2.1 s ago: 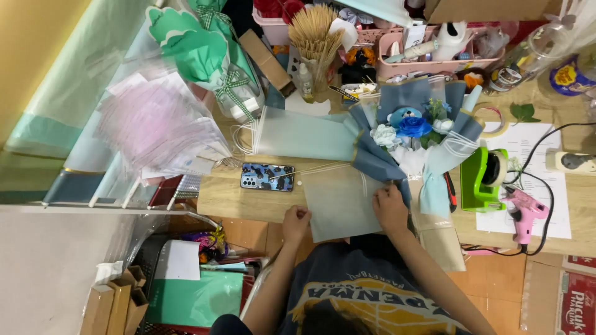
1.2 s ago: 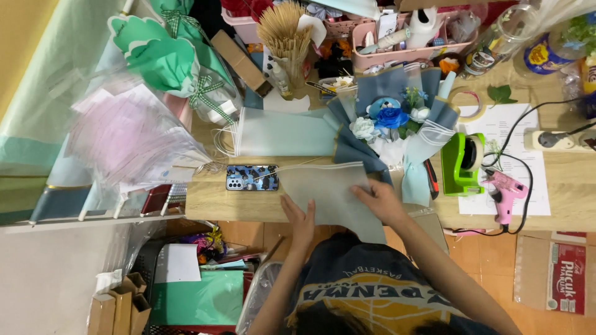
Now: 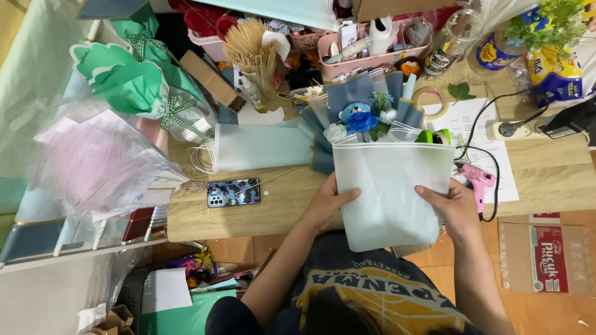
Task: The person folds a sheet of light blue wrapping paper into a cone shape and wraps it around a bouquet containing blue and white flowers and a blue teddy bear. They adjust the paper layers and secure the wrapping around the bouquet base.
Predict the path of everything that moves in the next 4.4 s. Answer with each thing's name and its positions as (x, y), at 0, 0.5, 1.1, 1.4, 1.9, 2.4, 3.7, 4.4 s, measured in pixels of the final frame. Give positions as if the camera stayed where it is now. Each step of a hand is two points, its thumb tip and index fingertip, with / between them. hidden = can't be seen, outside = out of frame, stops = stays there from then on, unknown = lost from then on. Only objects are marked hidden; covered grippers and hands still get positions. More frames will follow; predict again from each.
light blue wrapping paper sheet: (391, 194) (381, 175) (372, 165) (369, 164) (366, 176) (361, 178) (359, 196) (365, 195)
left hand: (361, 190)/(355, 171) (346, 172)/(338, 162) (351, 171)/(347, 158) (360, 177)/(354, 159) (319, 180)/(354, 166) (359, 186)/(356, 171) (355, 202)/(349, 193) (361, 197)/(356, 191)
right hand: (415, 190)/(425, 182) (408, 200)/(418, 176) (419, 193)/(417, 169) (384, 205)/(380, 180) (367, 219)/(358, 202) (376, 214)/(379, 194) (368, 205)/(366, 199) (380, 194)/(372, 190)

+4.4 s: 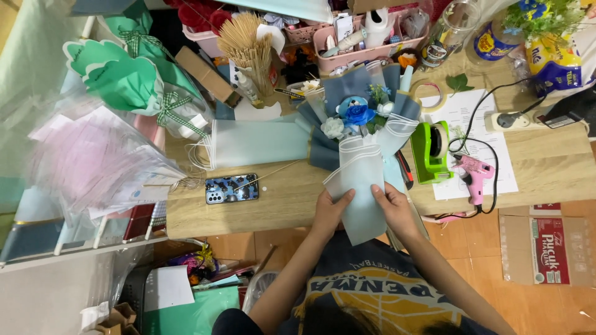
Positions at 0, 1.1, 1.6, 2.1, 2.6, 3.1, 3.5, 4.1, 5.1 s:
light blue wrapping paper sheet: (359, 188) (353, 184) (344, 188) (338, 195) (337, 195) (333, 191) (333, 189) (334, 186) (329, 181)
left hand: (355, 190)/(351, 184) (355, 191)/(343, 179) (351, 194)/(338, 184) (344, 204)/(334, 197) (343, 202)/(335, 197) (342, 200)/(329, 191) (339, 198)/(328, 189) (343, 199)/(335, 194) (332, 201)/(326, 193)
right hand: (374, 187)/(367, 183) (362, 187)/(360, 179) (360, 194)/(359, 191) (350, 201)/(348, 196) (346, 204)/(347, 200) (343, 201)/(350, 198) (342, 202)/(348, 198) (343, 195)/(345, 196) (341, 188)/(331, 177)

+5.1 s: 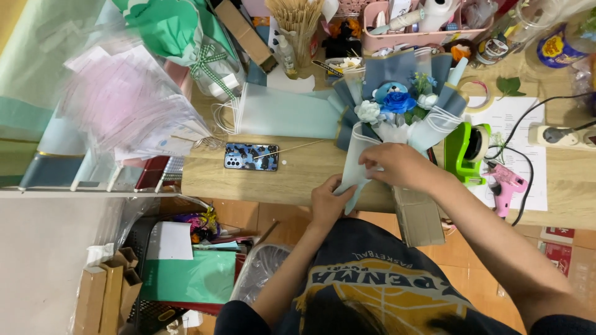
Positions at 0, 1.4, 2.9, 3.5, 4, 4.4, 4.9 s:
light blue wrapping paper sheet: (357, 166) (355, 165) (344, 156) (379, 148) (384, 158) (387, 162) (386, 166)
left hand: (355, 186)/(350, 177) (345, 189)/(343, 177) (356, 173)/(342, 163) (392, 156)/(383, 154) (397, 166)/(383, 163) (398, 175)/(385, 170) (399, 176)/(385, 168)
right hand: (370, 174)/(361, 161) (358, 179)/(346, 173) (366, 178)/(367, 161) (393, 160)/(392, 158) (399, 166)/(398, 166) (406, 169)/(405, 169) (402, 174)/(404, 172)

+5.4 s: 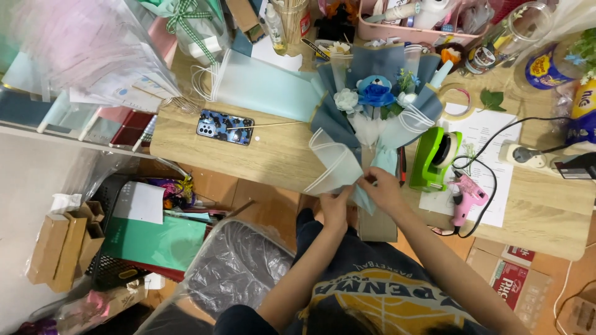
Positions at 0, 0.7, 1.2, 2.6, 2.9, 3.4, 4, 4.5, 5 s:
light blue wrapping paper sheet: (339, 169) (355, 140) (354, 139) stops
left hand: (354, 180)/(341, 172) (366, 150)/(346, 148) (352, 151)/(348, 154) (354, 149)/(348, 152) (350, 161)/(341, 160) (359, 133)/(354, 128) (358, 140)/(359, 135) (339, 138)/(337, 123) (354, 157)/(349, 157)
right hand: (358, 178)/(361, 178) (368, 152)/(374, 155) (368, 152)/(373, 156) (356, 147)/(361, 152) (355, 151)/(364, 152) (352, 151)/(365, 150) (351, 151)/(363, 151) (353, 151)/(364, 150) (359, 151)/(363, 151)

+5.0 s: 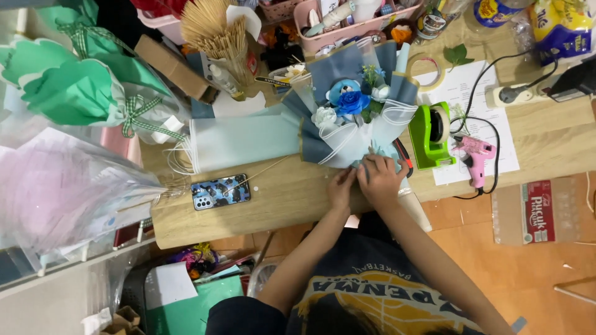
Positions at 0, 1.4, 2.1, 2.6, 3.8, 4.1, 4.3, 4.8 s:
light blue wrapping paper sheet: (348, 147) (345, 147) (338, 155) (335, 163) (342, 160) (342, 161) (339, 163) (345, 161)
left hand: (356, 167)/(349, 167) (360, 155)/(346, 160) (354, 163)/(340, 162) (350, 179)/(335, 177) (357, 173)/(343, 167) (356, 176)/(345, 171) (355, 177)/(344, 173) (359, 172)/(339, 145)
right hand: (360, 164)/(364, 162) (377, 194)/(377, 166) (361, 157)/(363, 148) (356, 172)/(358, 170) (358, 173)/(360, 169) (358, 175)/(360, 172) (356, 176)/(357, 175) (358, 171)/(362, 172)

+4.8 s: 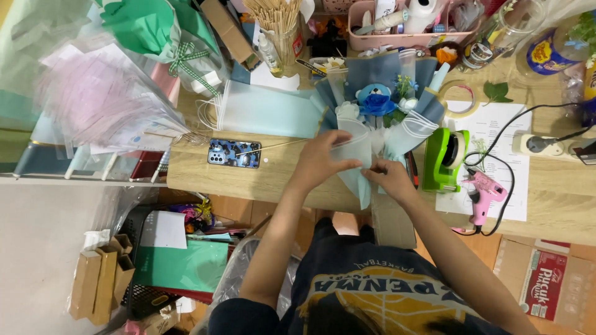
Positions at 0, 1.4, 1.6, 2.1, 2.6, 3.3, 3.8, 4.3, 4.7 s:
light blue wrapping paper sheet: (354, 156) (378, 146) (369, 148) (364, 147) (352, 161) (355, 156) (357, 146) stops
left hand: (361, 167)/(351, 137) (345, 150)/(330, 131) (365, 168)/(359, 165) (362, 165)/(358, 168) (363, 173)/(349, 165) (359, 168)/(348, 160) (344, 144)/(339, 141) (359, 167)/(352, 167) (366, 165)/(360, 165)
right hand: (364, 171)/(367, 174) (386, 160)/(385, 160) (376, 164)/(375, 166) (369, 168)/(369, 165) (365, 175)/(369, 174) (364, 173)/(366, 171) (369, 159)/(372, 159) (372, 162)/(375, 159) (374, 162)/(375, 165)

